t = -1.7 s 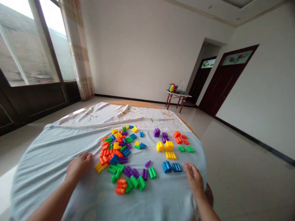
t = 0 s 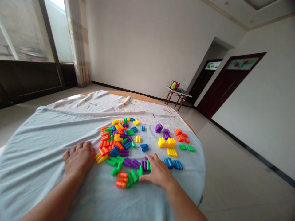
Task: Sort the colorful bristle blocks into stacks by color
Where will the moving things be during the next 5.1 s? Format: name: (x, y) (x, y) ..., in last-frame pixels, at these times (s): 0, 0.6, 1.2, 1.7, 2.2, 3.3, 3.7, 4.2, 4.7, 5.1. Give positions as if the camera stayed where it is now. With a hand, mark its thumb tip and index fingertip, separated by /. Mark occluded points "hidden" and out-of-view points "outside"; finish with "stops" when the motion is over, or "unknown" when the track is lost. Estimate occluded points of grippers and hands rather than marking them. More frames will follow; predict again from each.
blue bristle block: (145, 147) (144, 144) (147, 150) (143, 151) (149, 162) (170, 160) stops
orange bristle block: (122, 180) (122, 180) (122, 180) (122, 180) (122, 180) (122, 180) (122, 180) (120, 181) (138, 157) (140, 159)
green bristle block: (148, 165) (137, 155) (137, 155) (137, 155) (137, 155) (137, 155) (137, 155) (137, 155) hidden hidden
green bristle block: (130, 180) (130, 180) (130, 180) (130, 180) (130, 180) (130, 180) (130, 180) (130, 180) (130, 180) (132, 166)
right hand: (139, 182)/(145, 155) (141, 144)/(144, 141) (149, 155)/(146, 146) (143, 157)/(143, 148) (152, 167)/(146, 155) (175, 164)/(168, 155) (171, 158)/(165, 150) (110, 191)/(110, 169) (133, 157)/(133, 147) (127, 169)/(124, 159)

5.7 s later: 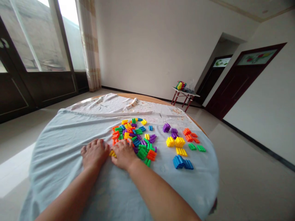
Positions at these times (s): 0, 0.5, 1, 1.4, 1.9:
orange bristle block: hidden (118, 143) (117, 151) (116, 159) (144, 153)
long yellow bristle block: (113, 153) (126, 154) stops
right hand: (111, 157)/(111, 149) (135, 151)/(134, 146) (115, 154)/(112, 145) (110, 168)/(116, 157) (142, 160)/(144, 147)

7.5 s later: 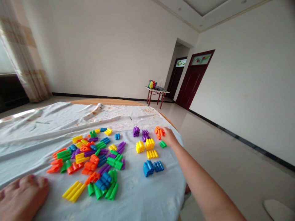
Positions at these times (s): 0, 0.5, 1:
right hand: (163, 136)/(159, 129) (163, 136)/(158, 131) (153, 134)/(149, 130)

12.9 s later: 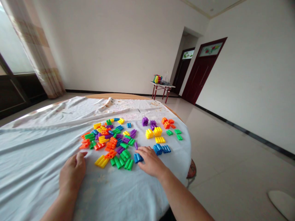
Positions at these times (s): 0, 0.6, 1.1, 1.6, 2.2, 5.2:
blue bristle block: (138, 158) (157, 163) (160, 161) stops
green bristle block: (124, 145) (124, 145) (124, 145) (124, 145) (127, 154) (169, 132)
right hand: (139, 162)/(134, 153) (161, 168)/(153, 158) (165, 166)/(159, 159) (147, 165)/(144, 157) (129, 156)/(126, 151) (175, 131)/(169, 128)

